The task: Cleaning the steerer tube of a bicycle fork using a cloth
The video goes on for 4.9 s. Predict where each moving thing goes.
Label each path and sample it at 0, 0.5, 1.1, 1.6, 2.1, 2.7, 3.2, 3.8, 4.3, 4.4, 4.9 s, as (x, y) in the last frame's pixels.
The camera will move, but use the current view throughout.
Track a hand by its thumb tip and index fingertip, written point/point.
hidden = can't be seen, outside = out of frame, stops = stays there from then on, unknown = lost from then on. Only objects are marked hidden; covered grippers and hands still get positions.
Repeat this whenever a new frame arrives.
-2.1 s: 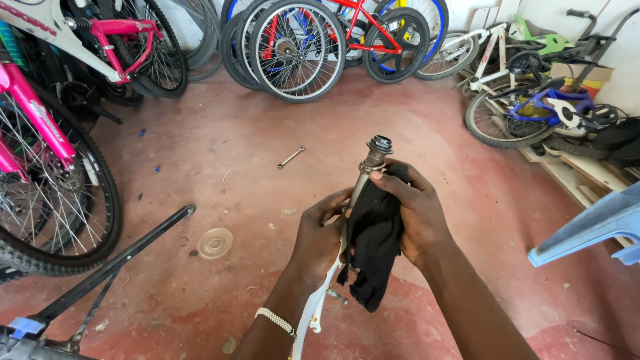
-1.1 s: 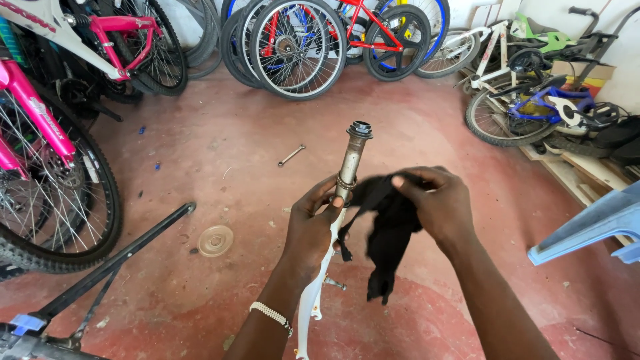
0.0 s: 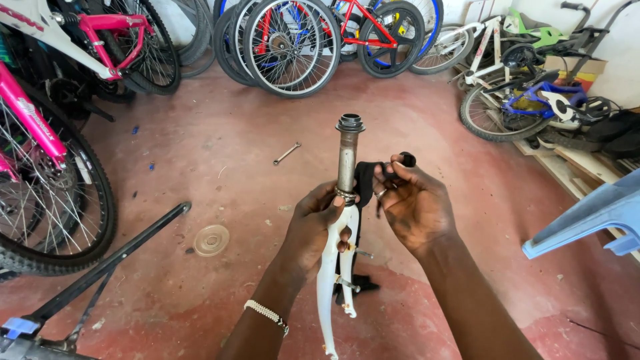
white bicycle fork with steel steerer tube: (344, 218) (347, 219) (345, 220) (342, 217) (339, 215) (339, 215) (343, 224) (336, 221) (333, 223) stops
black cloth: (364, 195) (369, 187) (368, 194) (359, 207) (358, 191) (377, 244) (359, 250) (348, 255) stops
black headset locknut: (350, 119) (366, 121) (357, 123) (355, 118) (340, 112) (359, 119) (366, 136) (367, 148) (371, 154) (371, 154) (375, 160)
threaded headset bearing race ring: (350, 127) (365, 128) (356, 131) (355, 126) (339, 120) (358, 126) (364, 143) (363, 155) (366, 161) (366, 161) (370, 167)
left hand: (341, 198)/(349, 184) (348, 200)/(353, 190) (346, 201)/(355, 187) (344, 193)/(353, 179) (338, 191)/(345, 179) (338, 197)/(346, 182) (361, 204)/(351, 178) (355, 211)/(353, 209) (357, 215)/(343, 203) stops
right hand: (402, 165)/(397, 158) (383, 175)/(383, 162) (372, 184)/(377, 168) (365, 172)/(358, 186) (355, 188)/(359, 186) (374, 174)/(372, 187) (366, 172)/(360, 178) (378, 151)/(382, 149) (367, 157)/(379, 162) (368, 158)/(379, 163) (380, 165)/(368, 154)

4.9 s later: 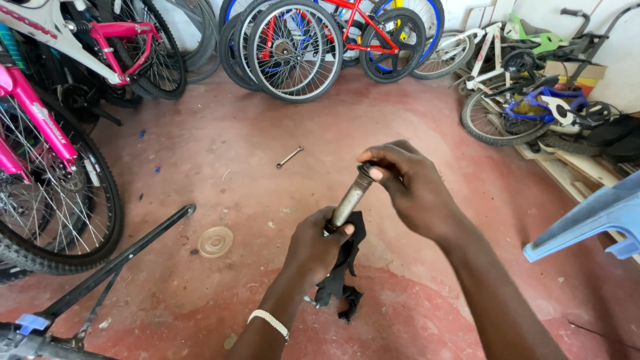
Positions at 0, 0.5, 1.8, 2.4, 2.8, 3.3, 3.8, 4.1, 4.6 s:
black headset locknut: (371, 164) (367, 164) hidden (408, 175) (402, 175) (402, 173) (398, 171) (399, 173) (402, 175)
right hand: (376, 169)/(363, 158) (365, 166)/(373, 158) (398, 150)/(386, 151) (368, 186)/(370, 163) (362, 186)/(367, 154) (361, 186)/(366, 150) (359, 195)/(358, 153) (361, 181)/(375, 178) (379, 187)/(381, 185)

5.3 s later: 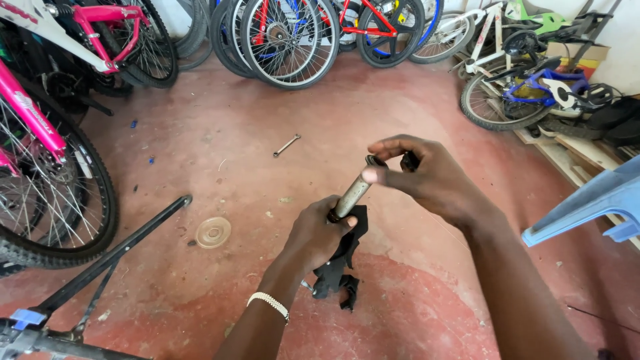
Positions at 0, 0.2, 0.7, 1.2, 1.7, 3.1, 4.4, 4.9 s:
threaded headset bearing race ring: (375, 162) (375, 164) (369, 157) (373, 163) (371, 162) (376, 163) (369, 154) (364, 153)
right hand: (371, 178)/(370, 156) (369, 179)/(366, 158) (359, 170)/(368, 156) (375, 163)/(375, 163) (379, 166)/(381, 172) (369, 177)/(373, 153) (365, 169)/(363, 138) (370, 161)/(372, 149)

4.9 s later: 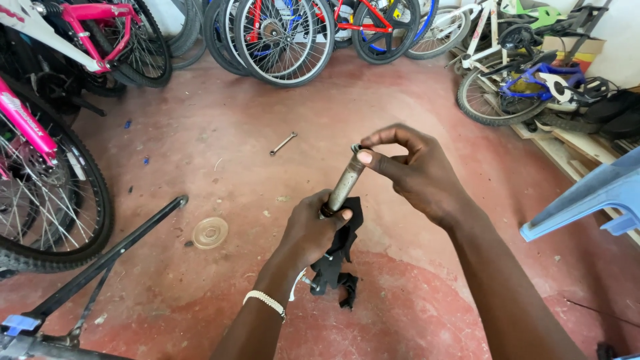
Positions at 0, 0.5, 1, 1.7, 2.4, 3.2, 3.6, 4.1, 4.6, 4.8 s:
threaded headset bearing race ring: (358, 150) (362, 153) stops
right hand: (364, 159)/(367, 146) (370, 155)/(370, 145) (366, 169)/(375, 159) (388, 129)/(396, 152) (370, 171)/(357, 158) (366, 170)/(367, 158) (366, 169)/(370, 162) (368, 173)/(366, 161) (362, 161)/(384, 172) (368, 165)/(369, 160)

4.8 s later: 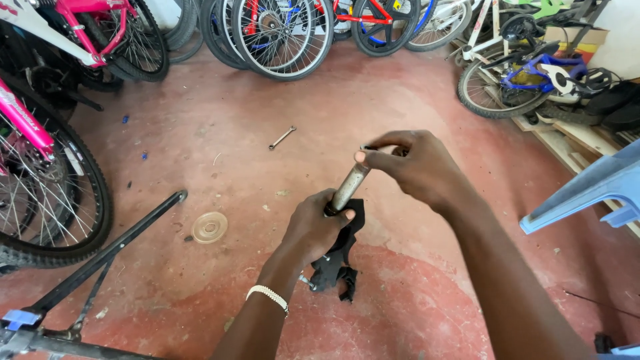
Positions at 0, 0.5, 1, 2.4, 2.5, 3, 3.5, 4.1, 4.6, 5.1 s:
threaded headset bearing race ring: (366, 149) (370, 152) (375, 154) (380, 162) (379, 160) (377, 159) (379, 164) (376, 162) stops
right hand: (369, 159)/(369, 154) (369, 143)/(376, 144) (372, 164)/(361, 150) (379, 174)/(369, 155) (376, 171)/(379, 158) (375, 174)/(372, 160) (375, 178)/(377, 154) (372, 174)/(358, 152) stops

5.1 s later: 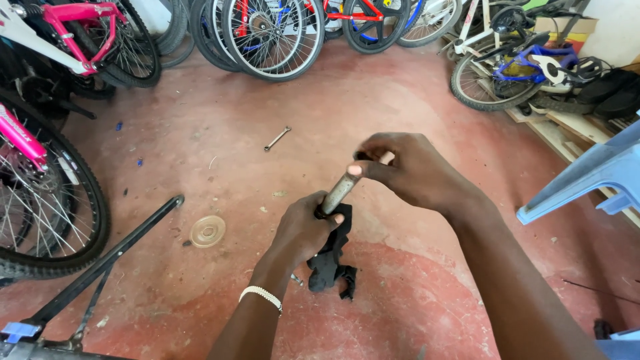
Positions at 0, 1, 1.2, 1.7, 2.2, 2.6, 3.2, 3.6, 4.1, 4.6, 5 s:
threaded headset bearing race ring: (361, 157) (362, 159) (358, 156) (359, 158) (361, 157) (361, 156) (359, 153) (366, 161) (367, 161) (367, 162) (368, 139)
left hand: (346, 212)/(326, 194) (347, 215)/(331, 197) (347, 212)/(330, 195) (344, 214)/(329, 197) (344, 215)/(330, 199) stops
right hand: (357, 169)/(354, 157) (363, 173)/(348, 149) (356, 166)/(358, 151) (362, 171)/(350, 152) (363, 175)/(347, 142) (353, 173)/(346, 130) (357, 165)/(354, 146) (354, 174)/(349, 132) (360, 179)/(345, 149) (364, 173)/(353, 146) (372, 153)/(362, 128)

